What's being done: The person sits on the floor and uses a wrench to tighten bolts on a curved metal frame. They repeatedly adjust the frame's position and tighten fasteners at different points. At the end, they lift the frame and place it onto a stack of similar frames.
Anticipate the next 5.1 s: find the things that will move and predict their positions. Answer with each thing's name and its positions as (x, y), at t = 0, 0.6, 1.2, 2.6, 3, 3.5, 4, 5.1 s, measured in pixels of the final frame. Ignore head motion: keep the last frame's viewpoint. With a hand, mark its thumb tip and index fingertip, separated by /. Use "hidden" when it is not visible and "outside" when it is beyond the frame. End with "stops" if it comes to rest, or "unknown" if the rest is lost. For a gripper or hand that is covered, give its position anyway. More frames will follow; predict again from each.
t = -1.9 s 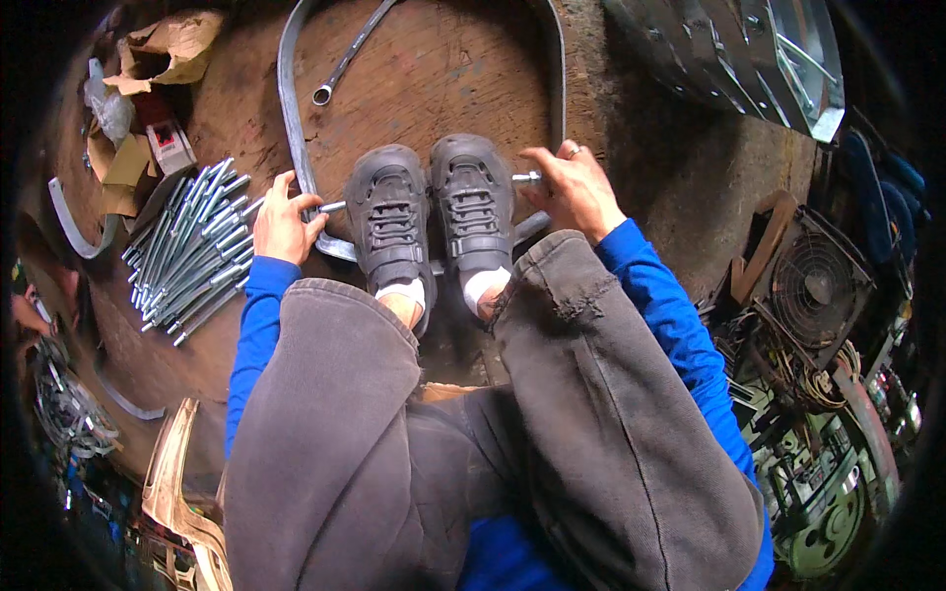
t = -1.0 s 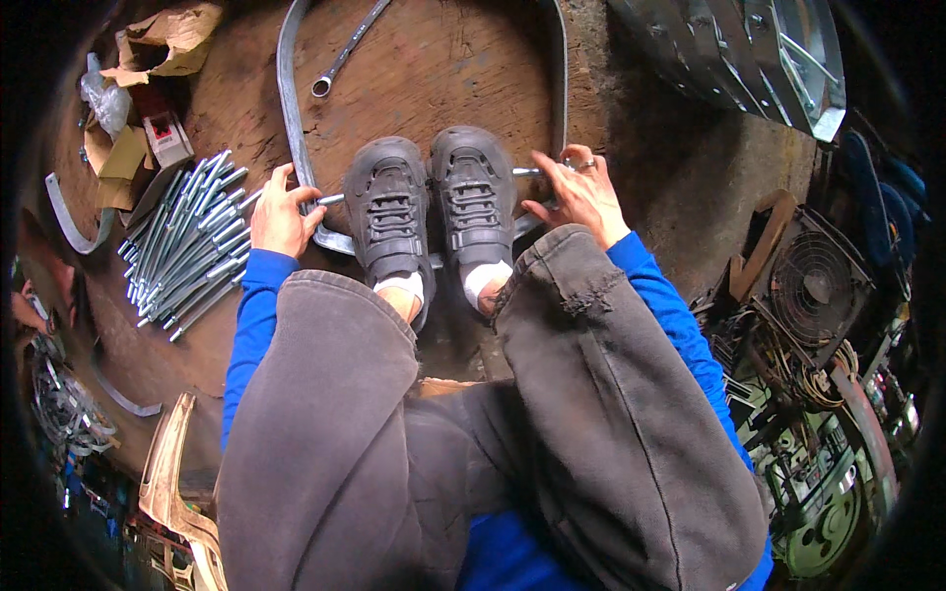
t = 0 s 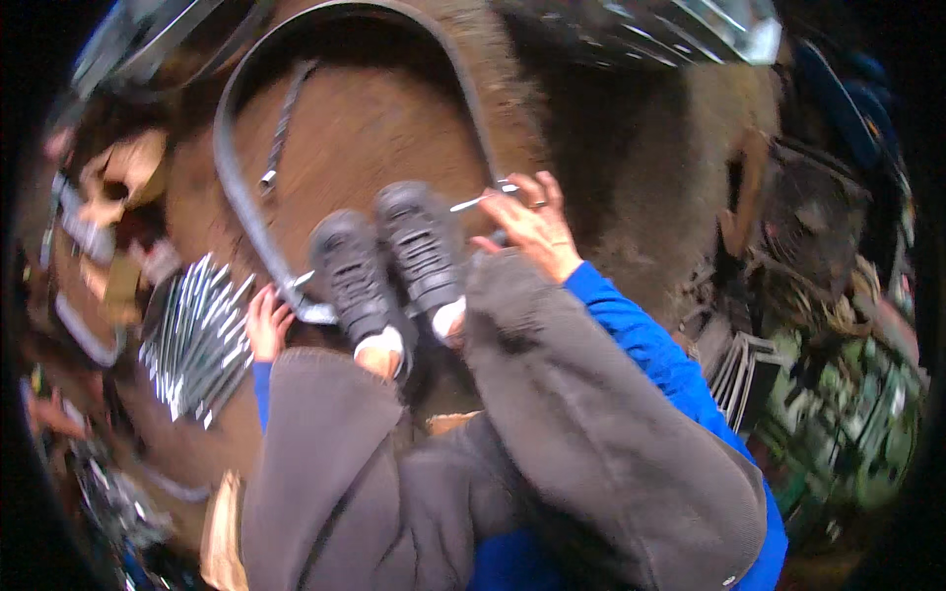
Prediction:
left hand: (266, 296)/(269, 287) (288, 297)/(293, 291) (283, 295)/(287, 288) (282, 297)/(289, 291) (283, 298)/(288, 289) (282, 299)/(281, 283) (288, 294)/(289, 285) (299, 293)/(299, 292)
right hand: (483, 239)/(490, 203) (495, 228)/(490, 200) (521, 200)/(515, 193) (516, 197)/(513, 195) (518, 197)/(515, 194) (526, 195)/(523, 196) (525, 197)/(521, 196) (527, 190)/(521, 184)

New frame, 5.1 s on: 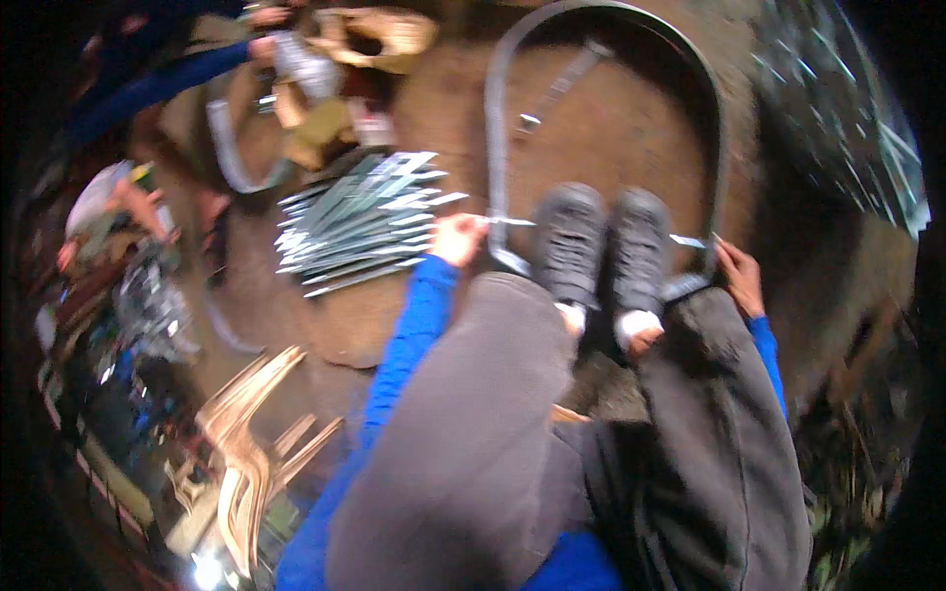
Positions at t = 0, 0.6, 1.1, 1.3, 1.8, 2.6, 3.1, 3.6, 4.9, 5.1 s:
left hand: (488, 225)/(485, 224) (501, 216)/(498, 219) (487, 219)/(484, 223) (501, 223)/(489, 203) (510, 230)/(508, 218) (504, 230)/(501, 211) (508, 236)/(492, 196) (475, 219)/(477, 212) (489, 226)/(483, 210) (490, 227)/(485, 209)
right hand: (720, 251)/(715, 243) (720, 243)/(709, 255) (715, 261)/(712, 248) (714, 261)/(711, 247) (717, 256)/(712, 247) (717, 257)/(712, 246) (718, 256)/(712, 247) (700, 265)/(718, 251) (717, 254)/(711, 249) (719, 254)/(712, 251)

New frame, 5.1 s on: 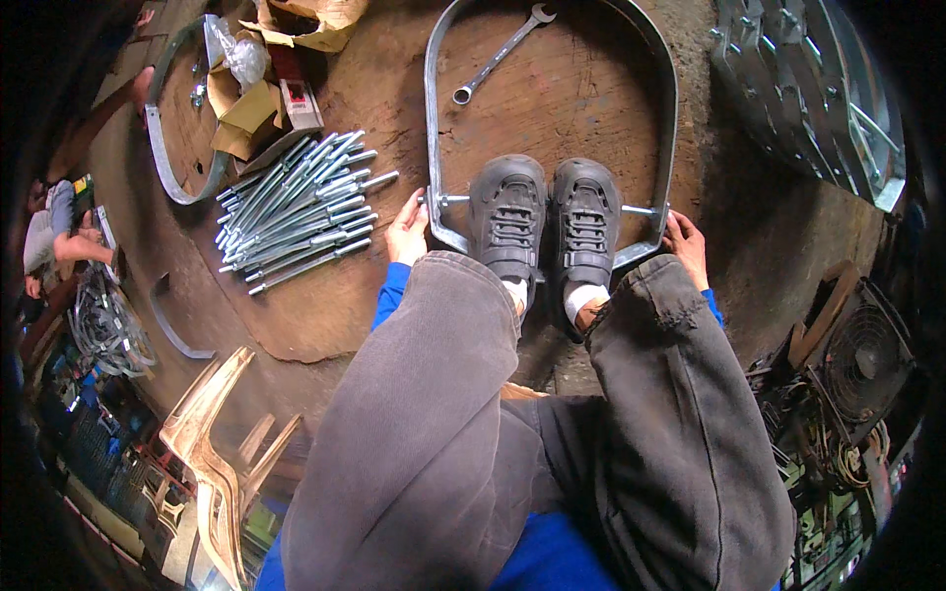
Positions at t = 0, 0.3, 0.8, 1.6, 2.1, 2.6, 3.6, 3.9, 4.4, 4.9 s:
left hand: (426, 208)/(419, 190) (419, 207)/(417, 193) (410, 202)/(412, 192) (407, 201)/(411, 191) (416, 202)/(411, 192) (414, 205)/(413, 192) (410, 199)/(412, 193) stops
right hand: (670, 215)/(662, 212) (669, 213)/(663, 212) (669, 211)/(657, 221) (660, 219)/(658, 212) (666, 214)/(659, 213) (665, 211)/(656, 218) (667, 213)/(661, 215) (656, 226)/(661, 201) (656, 222)/(654, 209) (655, 219)/(661, 181)

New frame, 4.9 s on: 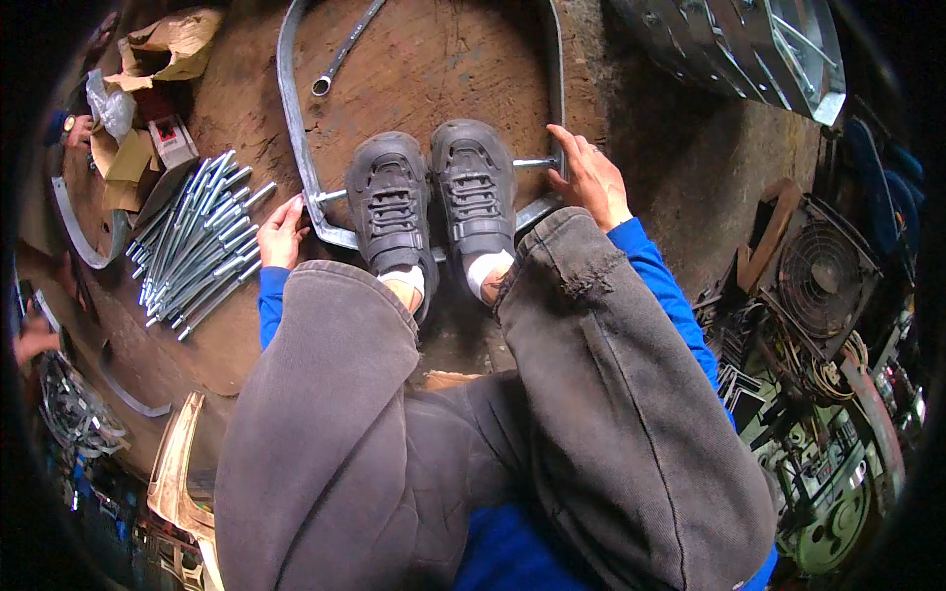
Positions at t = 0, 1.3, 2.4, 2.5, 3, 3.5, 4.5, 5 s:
left hand: (296, 202)/(299, 197) (305, 206)/(305, 196) (302, 204)/(307, 203) (301, 204)/(306, 202) (299, 204)/(307, 198) (302, 206)/(303, 200) (333, 213)/(320, 178) (330, 210)/(325, 196)
right hand: (558, 169)/(557, 127) (573, 155)/(569, 157) (575, 157)/(568, 161) (574, 150)/(572, 164) (570, 149)/(573, 166) (571, 151)/(578, 167) (551, 176)/(554, 154) (558, 171)/(558, 161)

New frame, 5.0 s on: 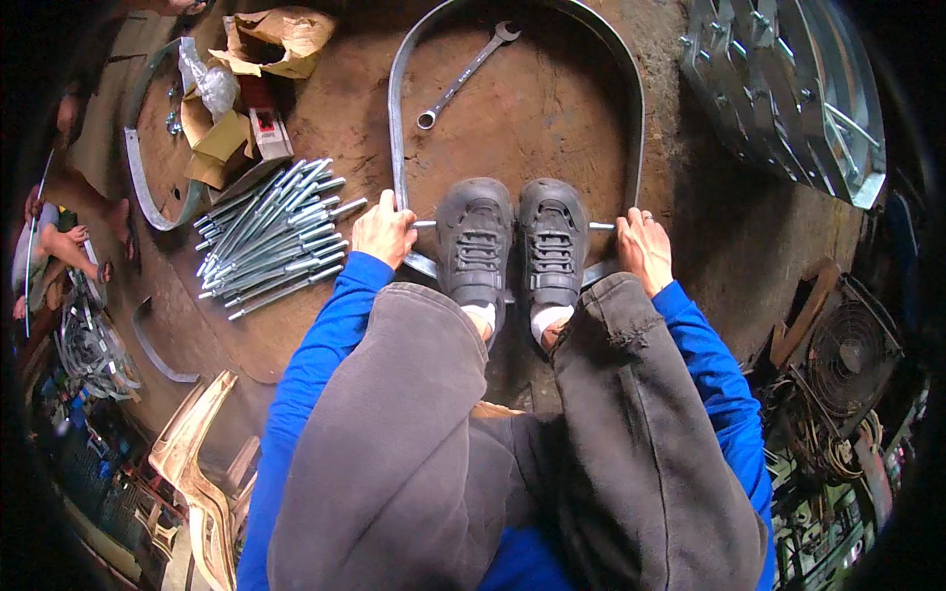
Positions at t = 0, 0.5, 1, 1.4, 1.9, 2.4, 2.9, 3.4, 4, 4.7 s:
silver combination wrench: (467, 74) (461, 73) (501, 79) (677, 141) (639, 170) (644, 173) (657, 314) (638, 172) (636, 172) (648, 304)
right hand: (625, 236)/(626, 227) (440, 113)/(435, 105) (463, 104)/(453, 98) (679, 105)/(666, 99) (634, 128)/(637, 120) (643, 129)/(649, 133) (662, 328)/(655, 300) (632, 131)/(634, 120) (618, 131)/(627, 123) (638, 318)/(639, 307)

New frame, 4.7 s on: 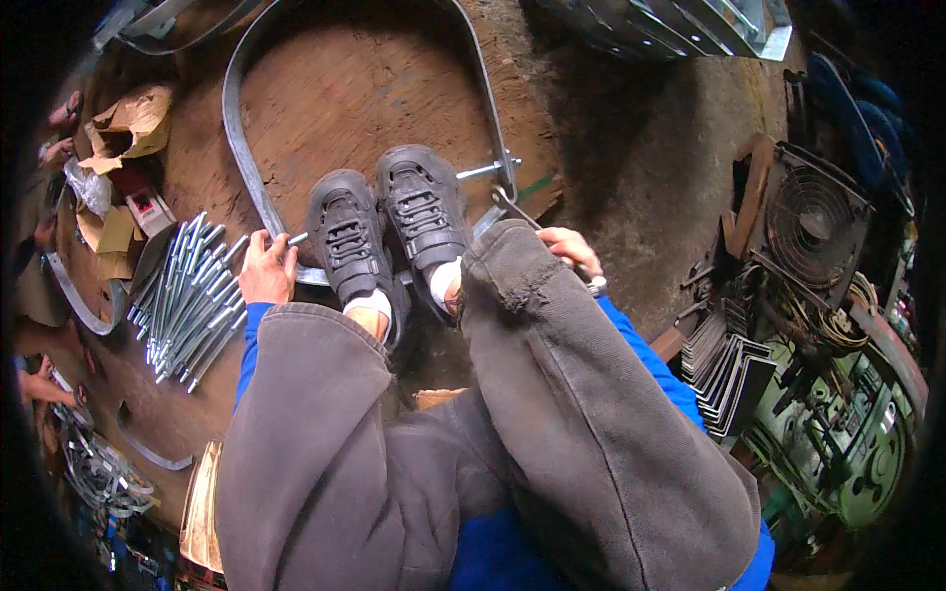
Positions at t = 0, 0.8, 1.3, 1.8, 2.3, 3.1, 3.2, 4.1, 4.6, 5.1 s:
silver combination wrench: (547, 236) (512, 104) (568, 157) (287, 239) (285, 176) (290, 173) (280, 199) (289, 193) (299, 292) (276, 176)
curved metal frame with cross bolt: (365, 126) (382, 118) (366, 128) (376, 117) stops
left hand: (294, 249)/(286, 235) (293, 247)/(285, 233) (292, 249)/(288, 235) (283, 238)/(295, 249) (293, 230)/(302, 245) stops
right hand: (549, 255)/(547, 243) (499, 68)/(504, 67) (579, 147)/(559, 144) (288, 255)/(285, 240) (279, 169)/(286, 175) (279, 151)/(290, 157) (272, 194)/(280, 189) (284, 181)/(288, 181) (324, 307)/(296, 306) (258, 148)/(270, 154)

